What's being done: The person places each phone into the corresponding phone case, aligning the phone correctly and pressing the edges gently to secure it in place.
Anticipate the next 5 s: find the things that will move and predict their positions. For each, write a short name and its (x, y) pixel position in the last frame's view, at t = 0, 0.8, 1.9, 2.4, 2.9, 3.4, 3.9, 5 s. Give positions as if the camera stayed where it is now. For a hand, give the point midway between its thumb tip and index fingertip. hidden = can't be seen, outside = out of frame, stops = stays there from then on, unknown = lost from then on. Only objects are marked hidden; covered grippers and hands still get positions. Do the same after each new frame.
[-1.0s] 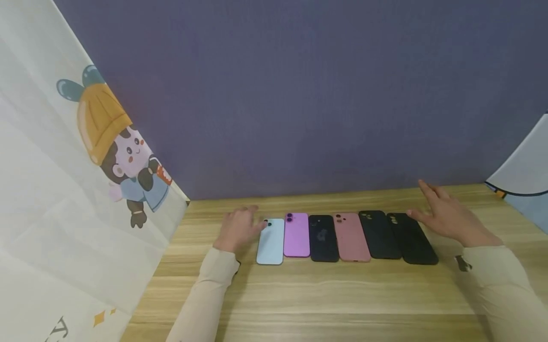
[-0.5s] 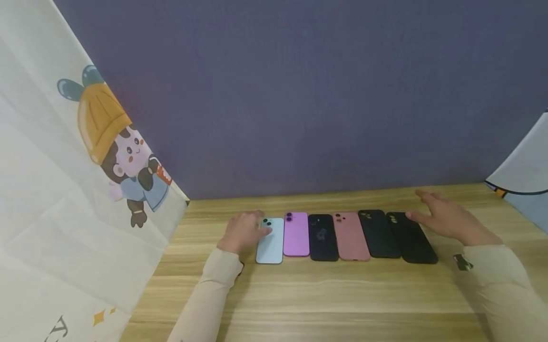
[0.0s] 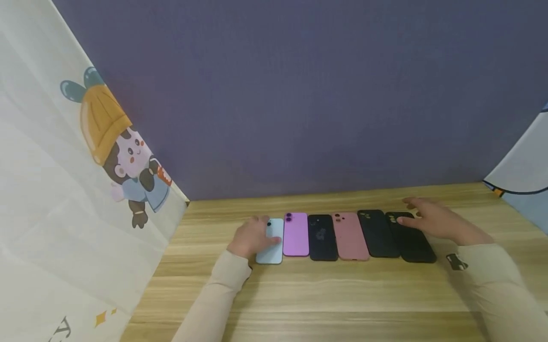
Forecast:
right hand: (404, 211) (386, 231) (376, 234) (374, 227) (378, 226) (379, 221) (378, 216) (385, 215)

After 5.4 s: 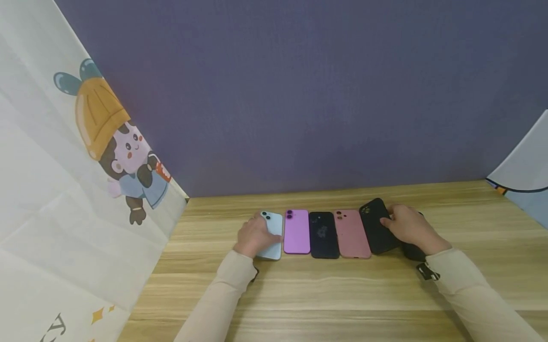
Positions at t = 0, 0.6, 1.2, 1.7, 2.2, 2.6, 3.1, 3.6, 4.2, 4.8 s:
light blue phone: (271, 236) (272, 233) (269, 235) (268, 232) (270, 229) (274, 225) (284, 224) (291, 223) stops
black phone case: (379, 225) (380, 226) (380, 225) (379, 225) (379, 225) (379, 224) (378, 221) (378, 217) (375, 218) (369, 216)
left hand: (273, 232) (275, 233) (271, 232) (268, 230) (270, 225) (274, 222) (283, 220) (289, 220) stops
right hand: (388, 217) (390, 224) (390, 223) (389, 222) (390, 222) (389, 217) (389, 214) (388, 207) (387, 210) (382, 208)

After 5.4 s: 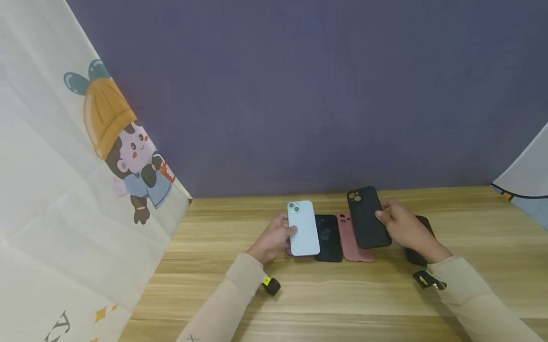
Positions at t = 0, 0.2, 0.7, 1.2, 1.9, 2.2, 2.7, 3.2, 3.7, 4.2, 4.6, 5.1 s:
light blue phone: (303, 228) (305, 228) (309, 227) (308, 228) (308, 229) (308, 230) (308, 229) (308, 228) (311, 226) (312, 225) stops
black phone case: (368, 217) (367, 216) (363, 216) (357, 217) (342, 217) (336, 217) stops
left hand: (299, 224) (300, 224) (305, 224) (302, 223) (303, 225) (303, 225) (303, 224) (304, 224) (305, 221) (308, 220) stops
right hand: (383, 208) (380, 208) (378, 208) (371, 210) (356, 211) (348, 211) stops

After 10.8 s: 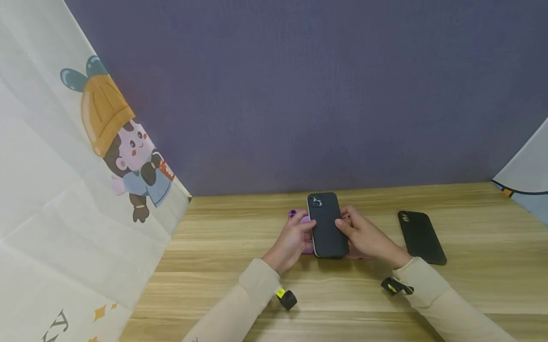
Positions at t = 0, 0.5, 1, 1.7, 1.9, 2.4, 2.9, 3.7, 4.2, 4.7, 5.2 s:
light blue phone: (326, 225) (326, 226) (326, 226) (327, 226) (327, 227) (327, 227) (326, 226) (331, 220) stops
left hand: (319, 218) (323, 220) (325, 222) (325, 224) (325, 224) (325, 224) (326, 224) (330, 229) (332, 236) stops

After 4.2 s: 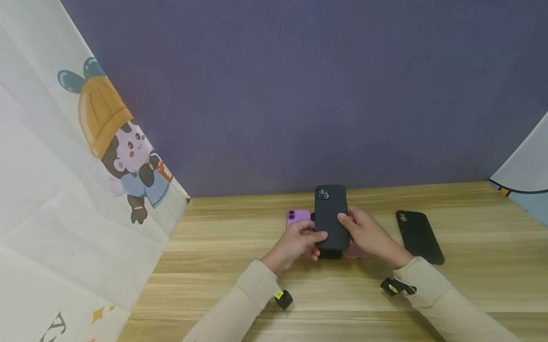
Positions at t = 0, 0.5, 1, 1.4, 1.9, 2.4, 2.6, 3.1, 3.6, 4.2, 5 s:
right hand: (341, 217) (341, 216) (341, 216) (340, 217) (341, 217) (340, 216) (340, 216) (341, 216) (341, 215) (341, 213) (349, 208)

